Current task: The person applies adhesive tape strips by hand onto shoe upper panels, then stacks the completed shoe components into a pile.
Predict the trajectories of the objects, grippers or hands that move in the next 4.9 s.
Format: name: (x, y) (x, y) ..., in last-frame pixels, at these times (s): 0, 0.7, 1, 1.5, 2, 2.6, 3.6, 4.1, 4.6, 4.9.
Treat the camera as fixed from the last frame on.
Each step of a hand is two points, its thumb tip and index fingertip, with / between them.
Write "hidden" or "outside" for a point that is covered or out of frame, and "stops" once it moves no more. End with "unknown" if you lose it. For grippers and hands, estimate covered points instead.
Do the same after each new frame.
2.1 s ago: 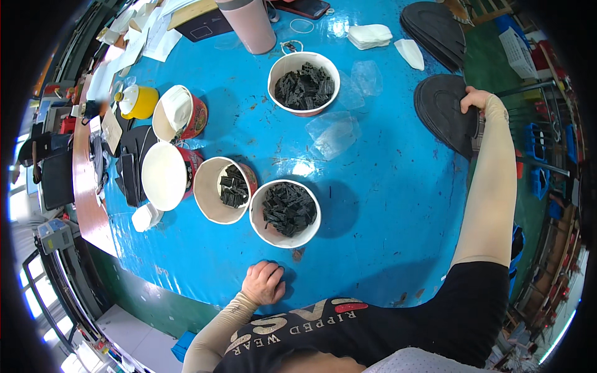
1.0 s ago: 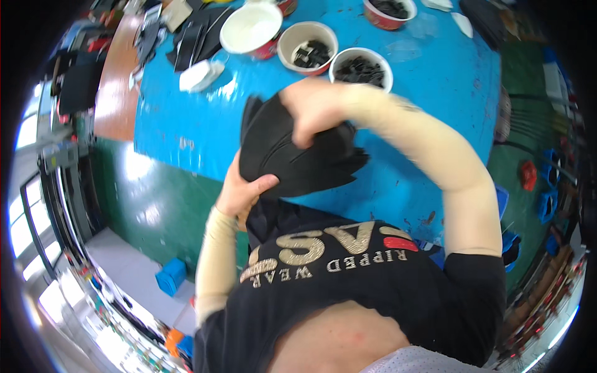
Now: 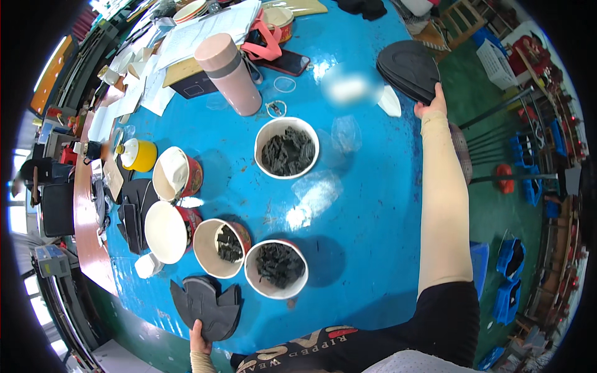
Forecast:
stack of black shoe upper panels: (207, 307) (209, 307) (211, 304) (224, 299) stops
stack of black shoe upper panels: (409, 69) (409, 65) (443, 77) (321, 216) (207, 284) (152, 275) (143, 298) (141, 304) (127, 302) (122, 294)
small white fabric pad: (389, 101) (389, 101) (389, 101) (389, 101) (389, 101) (392, 93) (363, 87) (197, 128) (181, 145) (181, 140)
stack of white fabric pads: (348, 90) (348, 90) (348, 90) (348, 90) (348, 90) (348, 90) (354, 89) (183, 138) (177, 151) (181, 142)
left hand: (196, 320)/(199, 310) (196, 320)/(200, 311) (202, 317)/(201, 312) outside/(275, 299) outside/(187, 311) (138, 342)/(138, 310) (135, 356)/(131, 331) (139, 360)/(131, 332) (127, 355)/(118, 331) (121, 342)/(112, 321)
right hand: (437, 80)/(430, 89) (430, 74)/(431, 79) (470, 93)/(467, 92) (447, 228)/(416, 203) (264, 315)/(263, 290) (395, 96)/(414, 95) (358, 101)/(370, 87) (197, 144)/(205, 112) (186, 141)/(188, 116) (231, 111)/(240, 94)

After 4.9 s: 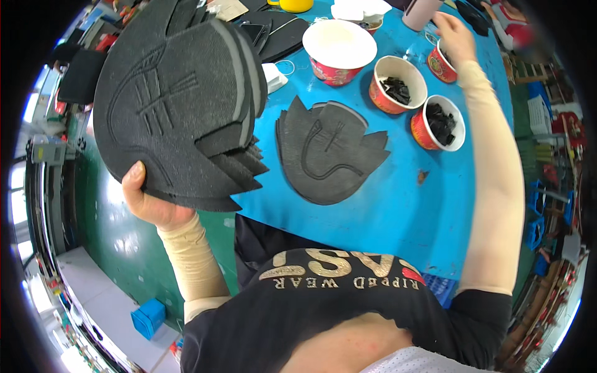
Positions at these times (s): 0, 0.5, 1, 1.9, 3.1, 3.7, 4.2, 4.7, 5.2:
stack of black shoe upper panels: (328, 152) (328, 152) (328, 152) (328, 152) (328, 152) (328, 152) (328, 152) (341, 147) (348, 164)
stack of black shoe upper panels: (179, 103) (284, 193) (328, 210) (445, 206) (454, 212) (452, 219) (441, 231) stops
left hand: (131, 168)/(136, 128) (227, 179)/(249, 158) (284, 198)/(310, 184) (450, 156)/(446, 175) (423, 219)/(449, 171) (430, 211)/(445, 217) (411, 231)/(435, 235) (304, 111)/(281, 93) (308, 150)/(284, 117)
right hand: (436, 16)/(435, 14) (403, 171)/(372, 145) (376, 243)/(378, 204) (451, 233)/(452, 217) (460, 239)/(486, 211) (462, 237)/(471, 239) (478, 252)/(489, 242) (392, 156)/(396, 145) (387, 155)/(384, 146)

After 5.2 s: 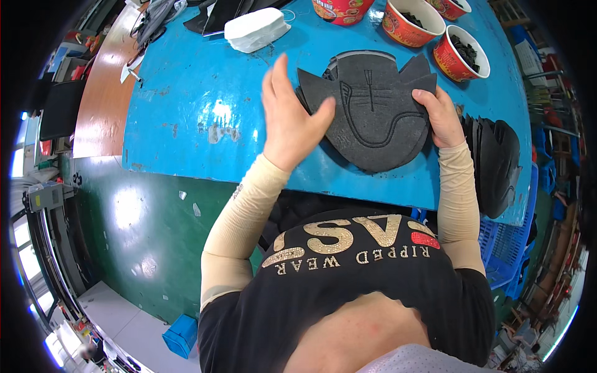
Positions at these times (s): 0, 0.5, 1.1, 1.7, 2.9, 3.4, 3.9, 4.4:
stack of black shoe upper panels: (371, 110) (375, 101) (380, 106) (391, 100) (388, 93) (361, 121) stops
left hand: (327, 94)/(290, 61) (330, 95)/(298, 53) (328, 150)/(291, 72) (328, 136)/(267, 52) (329, 64)/(303, 45) (323, 73)/(313, 75) (312, 94)/(294, 71) (301, 88)/(288, 70)
right hand: (416, 89)/(408, 83) (432, 110)/(429, 78) (421, 136)/(433, 78) (447, 123)/(447, 87) (465, 73)/(470, 62) (412, 73)/(403, 81) (456, 59)/(461, 51) (461, 47)/(462, 45)

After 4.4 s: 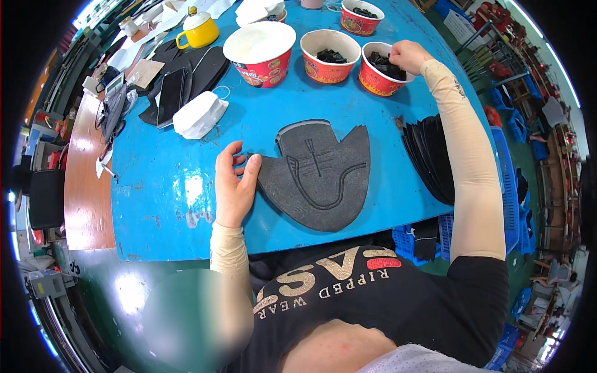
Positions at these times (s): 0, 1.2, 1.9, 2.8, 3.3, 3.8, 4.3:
stack of black shoe upper panels: (317, 174) (329, 179) stops
small black piece of adhesive tape strips: hidden (391, 56) (404, 70) hidden hidden hidden hidden
left hand: (255, 158)/(240, 144) (385, 68)/(385, 44) (391, 75)/(389, 60) (270, 147)/(271, 139) (260, 162)/(263, 152) (289, 190)/(291, 184) (290, 195)/(294, 188)
right hand: (389, 58)/(390, 56) (396, 54)/(397, 50) (411, 70)/(403, 66) (306, 60)/(305, 50) (301, 49)/(298, 45) (308, 63)/(305, 59) (309, 50)/(308, 46)

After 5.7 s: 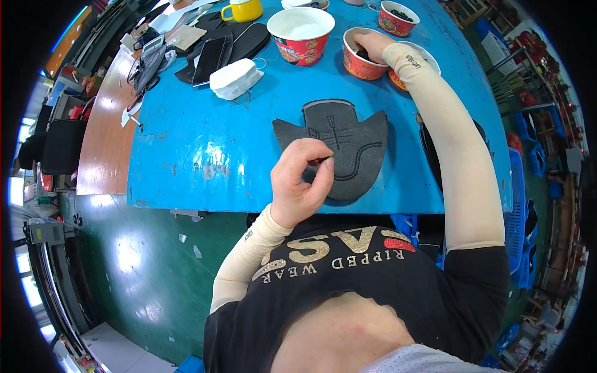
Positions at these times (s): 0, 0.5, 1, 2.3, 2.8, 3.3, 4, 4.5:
small black piece of adhesive tape strips: (322, 160) (339, 141) (356, 122) (331, 174) (326, 177) (319, 165) hidden hidden
left hand: (327, 161)/(327, 154) (325, 141)/(328, 127) (361, 135)/(350, 116) (336, 174)/(334, 167) (334, 177)/(333, 171) (330, 159)/(331, 156) (340, 150)/(344, 138) (341, 152)/(345, 137)
right hand: (367, 47)/(360, 44) (373, 31)/(370, 25) (374, 122)/(371, 110) (344, 176)/(352, 166) (346, 176)/(352, 167) (366, 128)/(371, 120) (361, 131)/(362, 124) (367, 130)/(362, 123)

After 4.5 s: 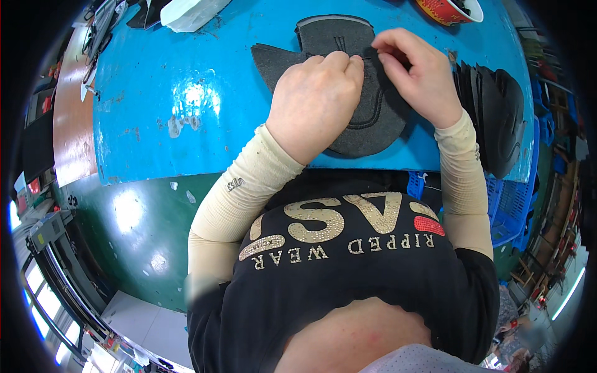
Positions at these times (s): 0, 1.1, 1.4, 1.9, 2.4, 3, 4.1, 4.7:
small black piece of adhesive tape strips: hidden (323, 138) (324, 126) (313, 95) hidden hidden hidden hidden
left hand: (347, 85)/(354, 66) (351, 149)/(328, 112) (346, 136)/(336, 117) (312, 100)/(314, 89) (314, 96)/(326, 76) (320, 96)/(327, 64) (335, 83)/(347, 56) (332, 74)/(344, 47)
right hand: (384, 59)/(378, 50) (348, 138)/(352, 122) (354, 132)/(361, 116) (370, 64)/(378, 51) (351, 61)/(354, 51) (374, 73)/(351, 58) (385, 71)/(374, 58) (394, 67)/(377, 51)

